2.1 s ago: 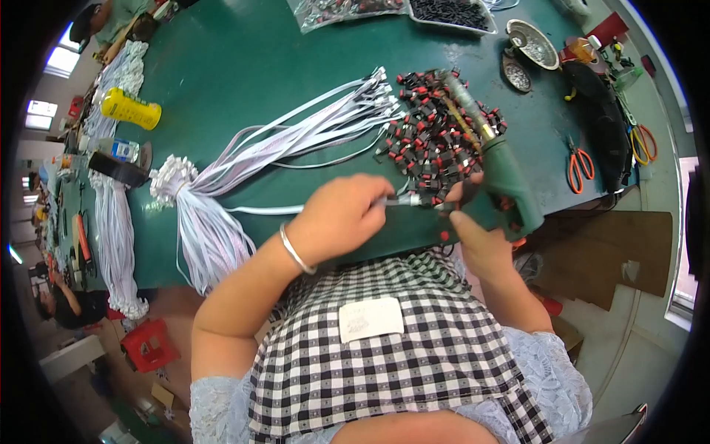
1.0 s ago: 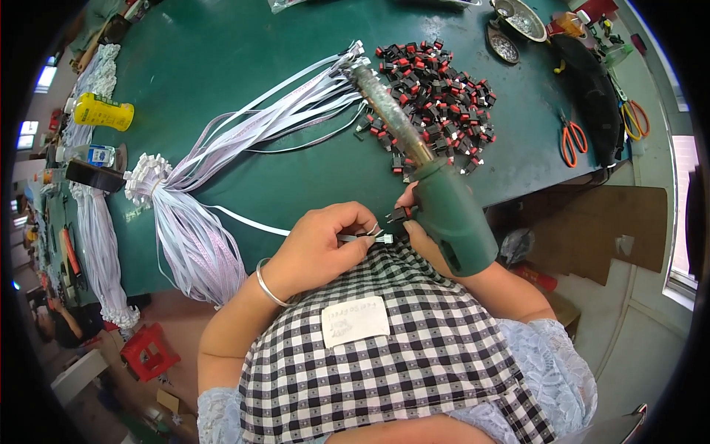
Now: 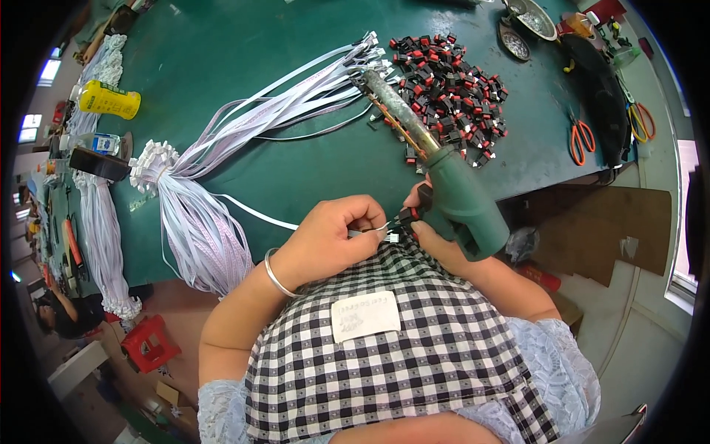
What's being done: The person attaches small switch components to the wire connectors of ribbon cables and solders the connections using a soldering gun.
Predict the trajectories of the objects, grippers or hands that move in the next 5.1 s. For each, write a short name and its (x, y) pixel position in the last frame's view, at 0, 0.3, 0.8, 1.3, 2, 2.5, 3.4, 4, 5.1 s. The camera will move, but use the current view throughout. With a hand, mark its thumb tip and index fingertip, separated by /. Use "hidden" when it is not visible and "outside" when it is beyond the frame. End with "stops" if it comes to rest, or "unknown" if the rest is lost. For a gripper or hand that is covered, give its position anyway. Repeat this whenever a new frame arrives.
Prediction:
green soldering gun: (455, 184) (454, 181) (473, 180) (453, 186) (454, 181) (453, 179) (444, 192) (491, 194) (484, 264)
small black and red switch: (407, 215) (405, 216) (417, 219) (408, 221) (406, 217) (405, 216) (404, 222) (396, 190) (396, 176)
left hand: (379, 238)/(379, 233) (377, 240)/(374, 235) (379, 237)/(376, 227) (378, 234)/(373, 229) (380, 236)/(376, 229) (377, 237)/(374, 229) (373, 236)/(373, 235) (379, 208)/(375, 207) (379, 196)/(375, 193)
right hand: (413, 228)/(412, 202) (415, 232)/(417, 179) (417, 233)/(428, 175) (412, 232)/(414, 195) (409, 231)/(414, 190) (410, 225)/(412, 200) (407, 233)/(406, 201) (443, 227)/(451, 190) (469, 262)/(468, 244)

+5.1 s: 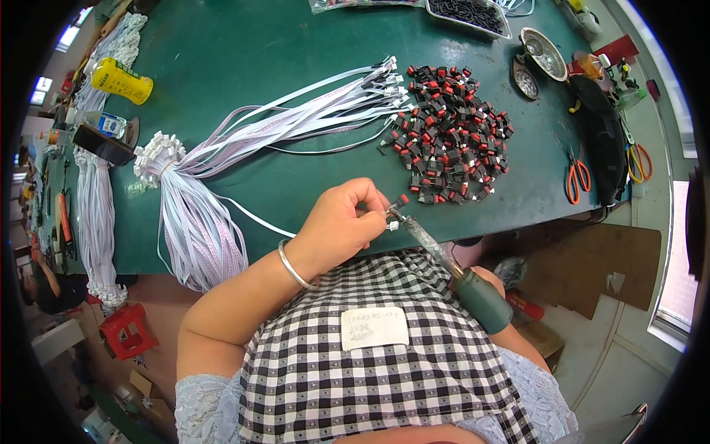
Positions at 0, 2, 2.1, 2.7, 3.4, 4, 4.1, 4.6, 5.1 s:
green soldering gun: (472, 291) (448, 180) (447, 181) (441, 188) (472, 199) (469, 193) (467, 189) (471, 184) (462, 180)
white ribbon cable: (272, 228) (272, 219) (272, 220) (270, 218) (283, 216) (281, 211) (278, 212) (288, 210) (286, 213)
small black and red switch: (399, 202) (400, 225) (400, 225) (396, 234) (418, 234) stops
left hand: (381, 220)/(378, 216) (361, 236)/(360, 222) (363, 237)/(362, 224) (371, 236)/(369, 228) (384, 230)/(383, 221) (385, 232)/(391, 227) (384, 230)/(391, 226) (388, 243)/(390, 234) (389, 237)/(388, 230)
right hand: (457, 288)/(458, 271) (402, 228)/(408, 211) (402, 229)/(407, 211) (400, 242)/(404, 220) (421, 240)/(429, 216) (425, 234)/(427, 218) (425, 232)/(427, 217) (428, 227)/(429, 218) (426, 226)/(425, 221)

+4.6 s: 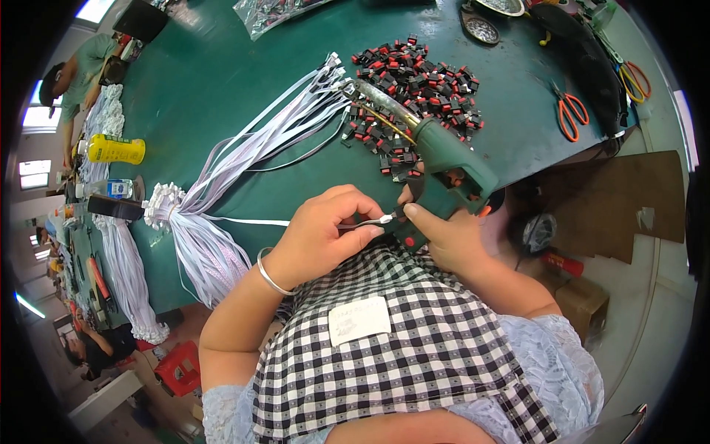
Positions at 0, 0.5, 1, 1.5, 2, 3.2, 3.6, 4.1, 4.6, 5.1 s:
green soldering gun: (442, 150) (430, 148) (421, 147) (485, 254) (484, 251) (435, 159) (432, 168) (436, 172) (537, 151) (426, 177)
white ribbon cable: (268, 222) (270, 225) (269, 228) (257, 229) hidden (266, 237) (265, 237) (268, 230) (247, 273) hidden
small black and red switch: (401, 212) (397, 213) (388, 210) (363, 185) hidden (394, 216) (393, 222) (393, 221) (271, 358) hidden
left hand: (370, 231)/(371, 221) (372, 224)/(371, 218) (376, 219)/(373, 217) (359, 182)/(356, 185) unknown
right hand: (408, 205)/(408, 196) (404, 205)/(405, 200) (395, 209)/(395, 186) (462, 255)/(463, 233) (459, 261)/(460, 237) (399, 216)/(399, 195) (396, 223)/(399, 205) (395, 225)/(397, 206) (494, 172)/(500, 145) (457, 165)/(448, 147)

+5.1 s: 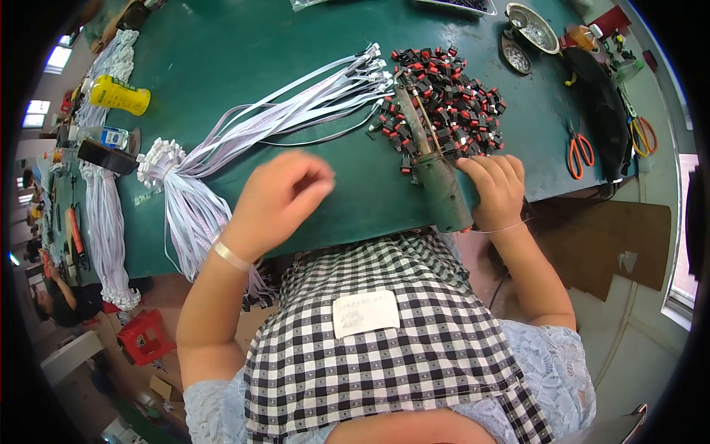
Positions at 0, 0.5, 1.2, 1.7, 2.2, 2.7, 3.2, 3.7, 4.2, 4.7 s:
green soldering gun: (439, 183) (552, 128) (455, 139) (443, 142) (429, 149) (410, 151) (474, 182) (471, 263) (466, 261) (475, 168)
white ribbon cable: (291, 144) (262, 147) (263, 183) (261, 186) (258, 186) (263, 188) (259, 184) stops
small black and red switch: hidden (490, 165) (410, 196) (392, 201) (385, 204) (384, 211) (376, 179) (375, 163) (373, 165) (377, 175)
left hand: (325, 190)/(322, 179) (339, 129)/(340, 120) (354, 205)/(364, 203) (351, 205)/(360, 204) (355, 213)/(355, 210) (362, 221)/(354, 218) (363, 190)/(356, 192) (363, 173)/(355, 176) (360, 173)/(354, 177) (361, 189)/(355, 190)
right hand: (471, 177)/(467, 159) (492, 172)/(516, 131) (416, 206)/(423, 153) (395, 215)/(407, 150) (389, 216)/(401, 161) (385, 211)/(392, 186) (421, 212)/(426, 189) (444, 270)/(449, 257) (442, 268)/(445, 256) (445, 204)/(443, 175)

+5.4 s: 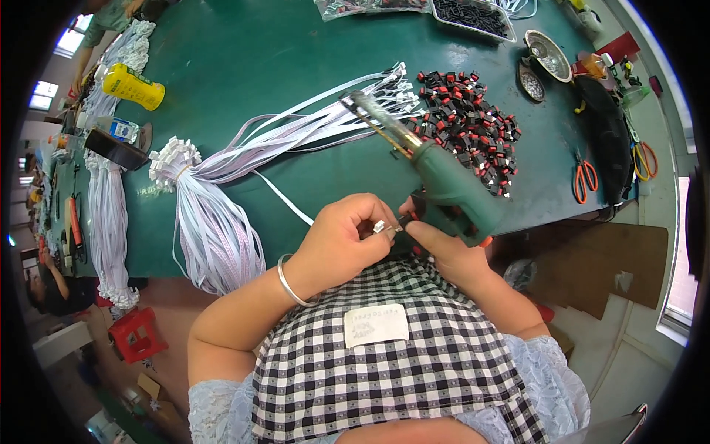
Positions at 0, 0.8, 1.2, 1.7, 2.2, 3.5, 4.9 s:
green soldering gun: (444, 178) (455, 167) (458, 172) (445, 171) (467, 180) (442, 203) (515, 269)
small black and red switch: (405, 221) (406, 218) (409, 219) (407, 224) (416, 218) (408, 223) (411, 206)
left hand: (387, 234)/(385, 231) (382, 231)/(381, 198) (382, 234)/(382, 196) (391, 232)/(390, 205) (388, 229)/(385, 218) (397, 230)/(390, 230) (398, 216)/(391, 217)
right hand: (418, 220)/(419, 197) (411, 219)/(424, 184) (429, 215)/(435, 187) (414, 220)/(422, 197) (420, 223)/(428, 202) (412, 233)/(416, 206) (479, 275)/(477, 248)

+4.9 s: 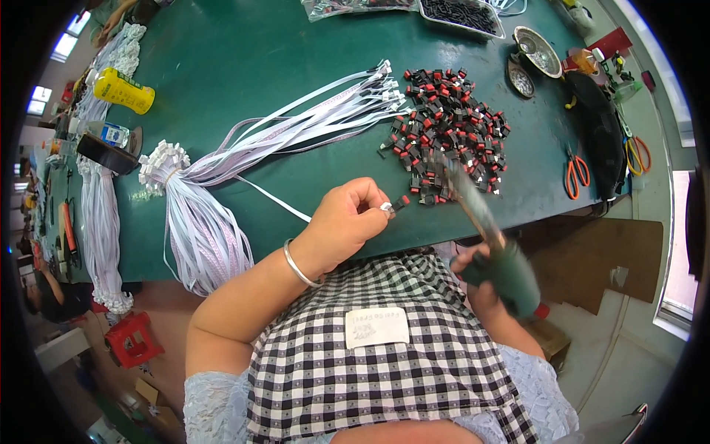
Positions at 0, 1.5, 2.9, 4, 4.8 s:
green soldering gun: (507, 266) (451, 181) (478, 207) (540, 171) (479, 184)
small black and red switch: (401, 203) (402, 228) hidden hidden hidden
white ribbon cable: hidden hidden hidden (265, 200) (276, 223)
small black and red switch: hidden hidden hidden (491, 212) (419, 225)
left hand: (387, 214)/(380, 215) (375, 225)/(377, 201) (277, 208)/(315, 183) (363, 196)/(380, 171) (387, 227)/(392, 219)
right hand: (470, 272)/(468, 246) (410, 226)/(415, 208) (502, 204)/(501, 190) (495, 217)/(509, 178) (427, 231)/(443, 184)

